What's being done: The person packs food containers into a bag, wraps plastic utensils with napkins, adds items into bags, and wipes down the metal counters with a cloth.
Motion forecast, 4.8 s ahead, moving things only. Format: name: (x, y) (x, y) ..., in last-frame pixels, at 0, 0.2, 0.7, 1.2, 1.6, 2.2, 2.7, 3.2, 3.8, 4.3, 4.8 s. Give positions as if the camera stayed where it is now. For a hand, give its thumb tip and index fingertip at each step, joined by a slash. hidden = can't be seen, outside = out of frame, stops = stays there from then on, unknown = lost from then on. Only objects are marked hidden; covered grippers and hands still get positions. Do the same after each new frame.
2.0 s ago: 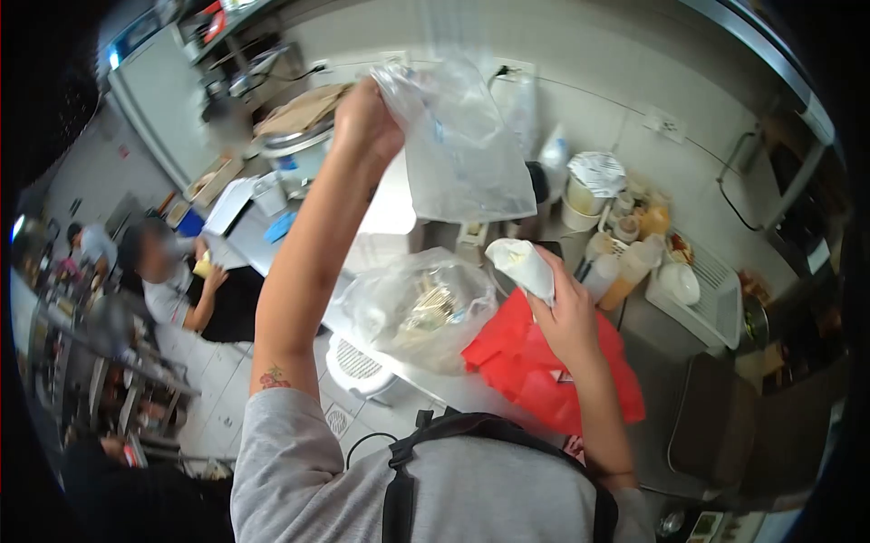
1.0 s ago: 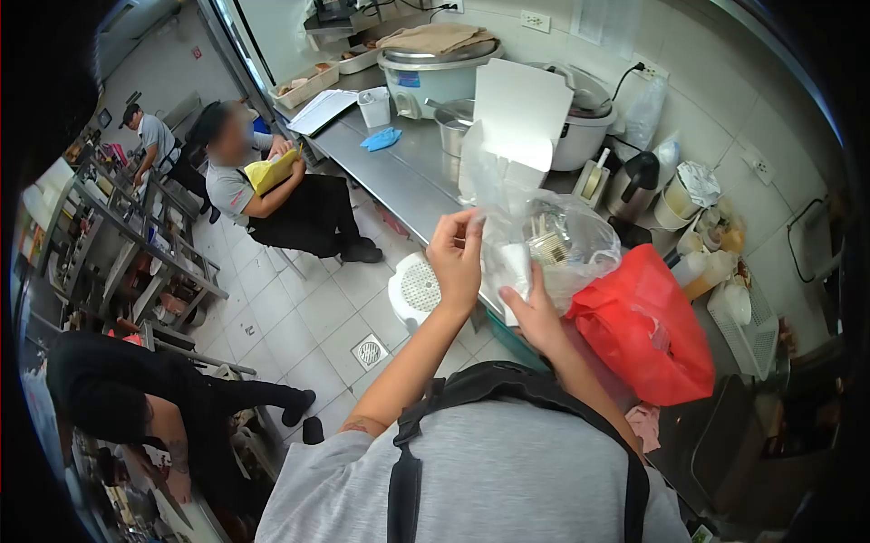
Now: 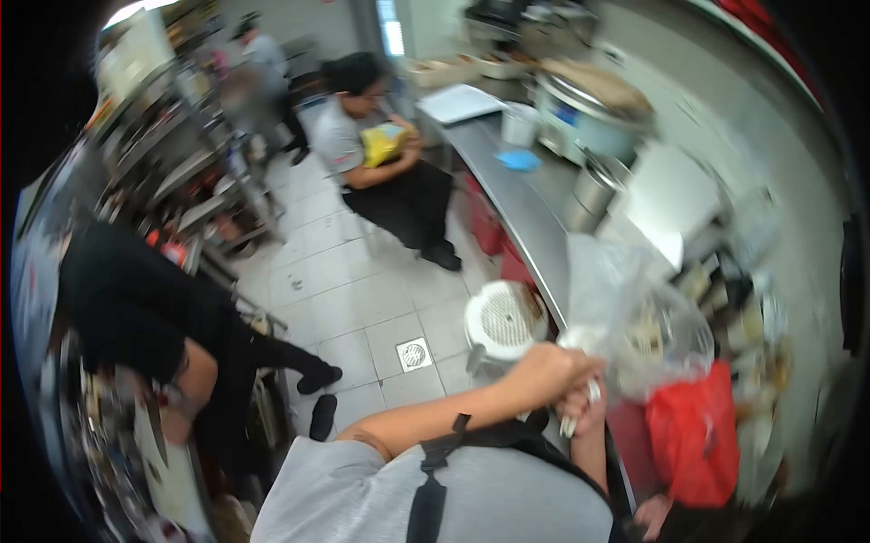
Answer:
small clear plastic bag: (598, 292) (570, 286) (551, 295) (551, 344) (532, 365) (508, 395) (504, 337) (527, 339) (498, 391) (498, 404) (491, 403)
napkin-wrapped utensils: (578, 367) (569, 381) (559, 323) (542, 337) (514, 358) (480, 402) (484, 353) (515, 349) hidden hidden hidden
left hand: (585, 375)/(593, 364) (585, 378)/(588, 360) (586, 375)/(587, 361) (605, 421)/(600, 409) (511, 348)/(506, 317) (479, 391)/(487, 373) (462, 339)/(469, 339) (479, 358)/(483, 343) (484, 399)/(480, 360) (495, 415)/(511, 375) (498, 430)/(524, 398)
right hand: (595, 367)/(587, 380) (557, 375)/(553, 378) (560, 347)/(548, 355) (547, 317)/(530, 322) (519, 366)/(502, 363) (492, 401)/(483, 391) (610, 350)/(634, 307) (554, 330)/(543, 326) (506, 392)/(498, 386) (503, 410)/(496, 404) (515, 398)/(509, 404)

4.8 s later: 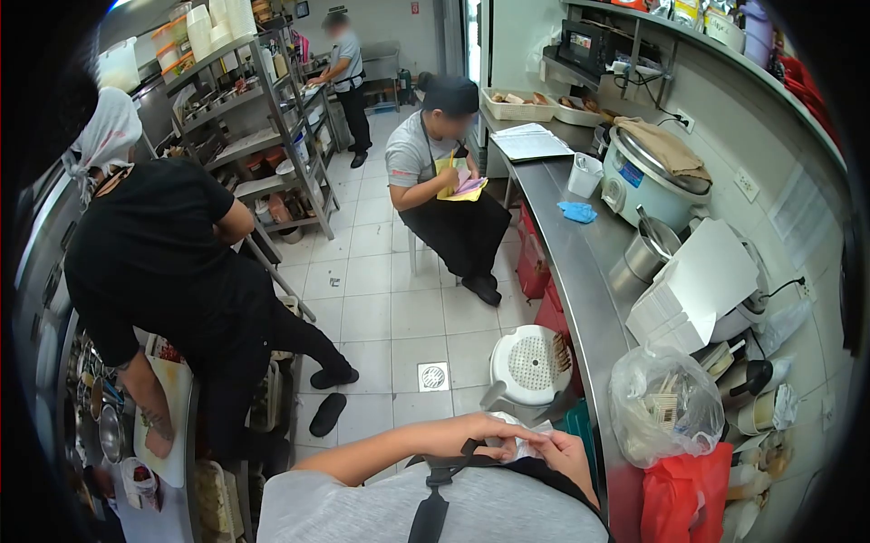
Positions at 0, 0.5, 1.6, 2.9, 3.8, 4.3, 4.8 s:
small clear plastic bag: (514, 437) (507, 427) (513, 416) (649, 374) (634, 365) (613, 369) (607, 347)
napkin-wrapped utensils: hidden hidden hidden (649, 371) (635, 361) (613, 365) (607, 342)
left hand: (517, 463)/(547, 439) (507, 455)/(518, 453) (508, 423)/(514, 417) (649, 410)/(638, 392) (647, 396)/(630, 394) (621, 395)/(614, 392) (612, 378)/(602, 362)
right hand: (535, 438)/(527, 442) (522, 430)/(521, 423) (526, 421)/(523, 417) (662, 410)/(661, 397) (713, 370)/(709, 374) stops

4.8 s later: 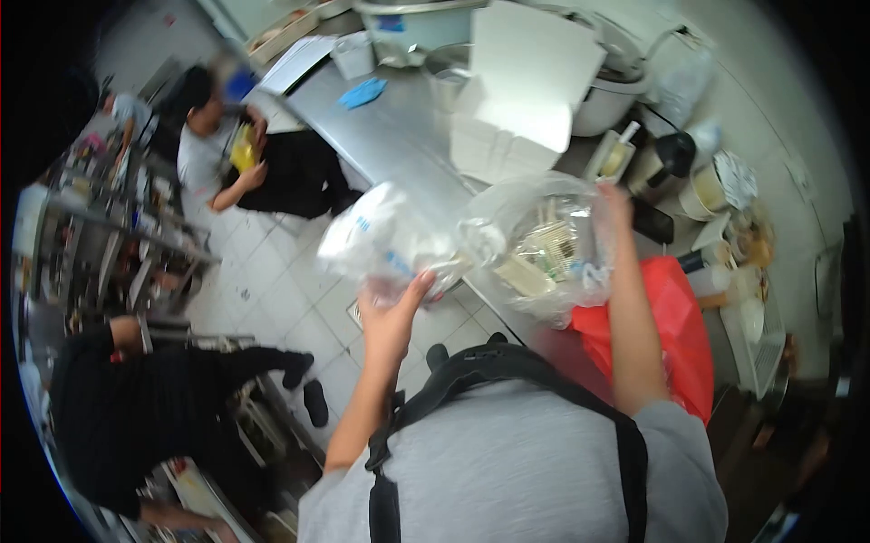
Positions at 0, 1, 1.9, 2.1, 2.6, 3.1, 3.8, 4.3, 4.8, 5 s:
small clear plastic bag: (387, 244) (434, 229) (695, 365) (682, 402) (658, 373) (689, 371) (786, 404) (755, 386) (737, 375) (763, 380)
napkin-wrapped utensils: (383, 239) (434, 225) (698, 362) (682, 402) (659, 368) (689, 371) hidden hidden hidden hidden
red tote bag: (669, 333) (669, 333) (669, 333) (669, 333) (669, 333) (654, 337) (728, 375) (696, 356) (661, 363) (695, 369)
white paper receipt: hidden hidden hidden hidden hidden hidden hidden (784, 311) (730, 342) (777, 356)
left hand: (410, 278)/(399, 260) (432, 269)/(429, 252) (554, 368)/(559, 351) (635, 366)/(638, 351) (668, 300)/(668, 276) (711, 367)/(738, 321) (771, 344)/(784, 342) (740, 315)/(755, 282) (717, 380)/(755, 343) (710, 396)/(755, 353)
right hand: (610, 178)/(603, 178) (462, 295)/(426, 227) (691, 387)/(691, 372) (687, 372)/(676, 371) (681, 389)/(676, 365) (704, 384)/(709, 364) unknown

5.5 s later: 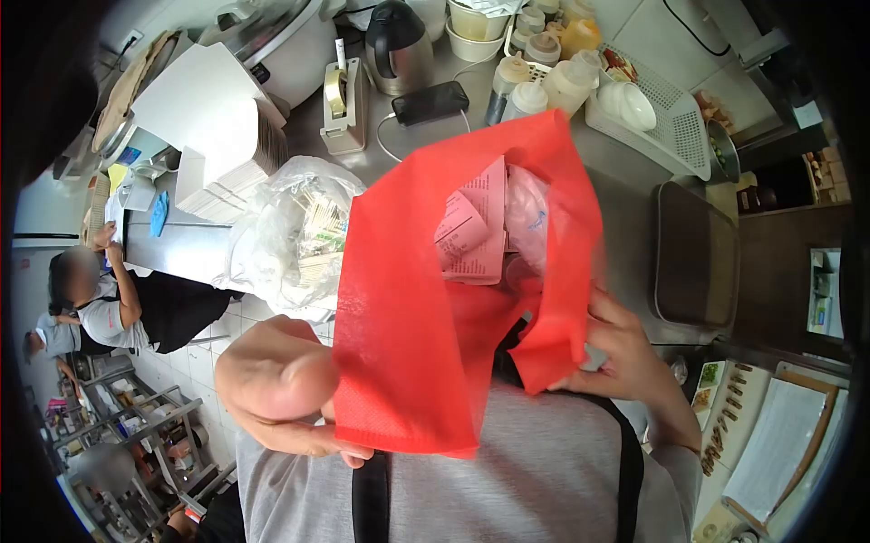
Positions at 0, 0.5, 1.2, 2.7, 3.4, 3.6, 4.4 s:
red tote bag: (455, 292) (575, 210) (751, 245) (749, 287) stops
left hand: (342, 459)/(366, 361) (331, 521)/(289, 522) (324, 432)/(382, 372) outside/(371, 522) (257, 456)/(269, 433) (247, 427)/(260, 405) (239, 296)/(233, 248)
right hand: (565, 384)/(558, 320) (730, 206)/(692, 157) unknown

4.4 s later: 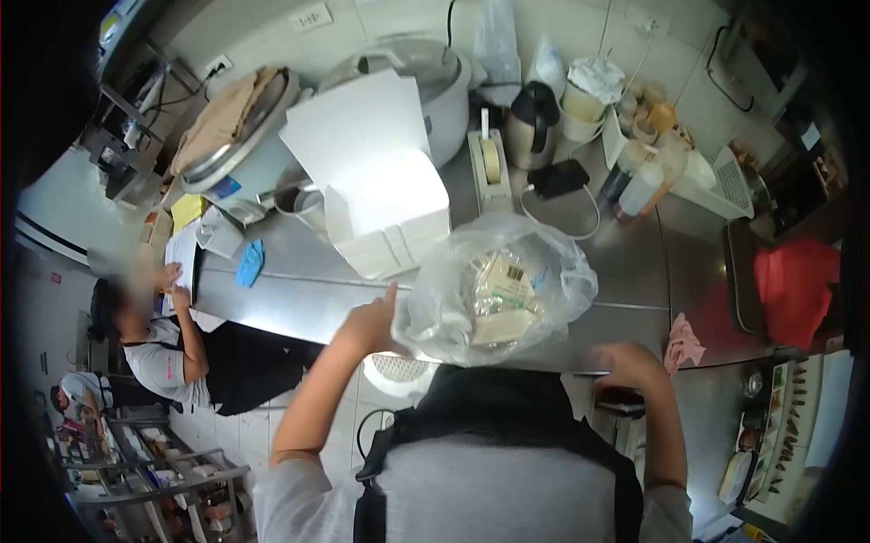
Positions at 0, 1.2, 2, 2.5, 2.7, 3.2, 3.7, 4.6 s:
large clear bag of utensils: (496, 289) (501, 367) (546, 411) (648, 335) (748, 397) (614, 368) (567, 350) (528, 331)
left hand: (415, 353)/(404, 301) (487, 431)/(519, 357) (566, 404)/(572, 400) (667, 388)/(683, 370) (744, 485)/(754, 474) (602, 371)/(606, 359) (543, 359)/(544, 335) (548, 351)/(552, 334)
right hand: (595, 394)/(596, 350) (468, 366)/(507, 341) (602, 449)/(547, 464) (695, 429)/(689, 444) (672, 419)/(657, 432) (617, 361)/(604, 352) (558, 395)/(564, 363) (577, 338)/(574, 322)

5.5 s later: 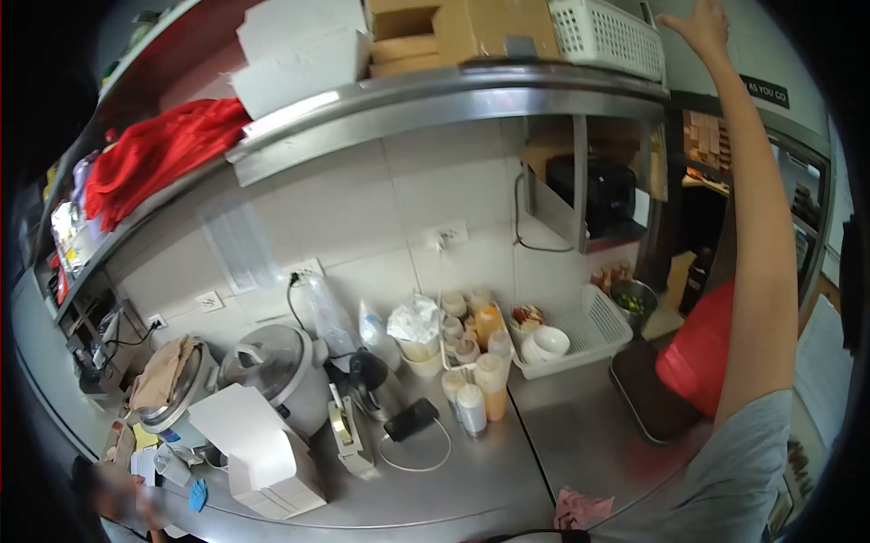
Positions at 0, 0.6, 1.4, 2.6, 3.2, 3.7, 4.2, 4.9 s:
pink cloth: (582, 509) (573, 515) (552, 464) outside outside outside (594, 541) (649, 487)
left hand: (459, 535)/(460, 523) outside outside outside outside outside outside outside
right hand: (669, 6)/outside (563, 512)/(562, 498) (543, 486)/(545, 472) outside outside/(600, 536) outside/(594, 542) (612, 515)/(616, 514) (632, 501)/(635, 499)

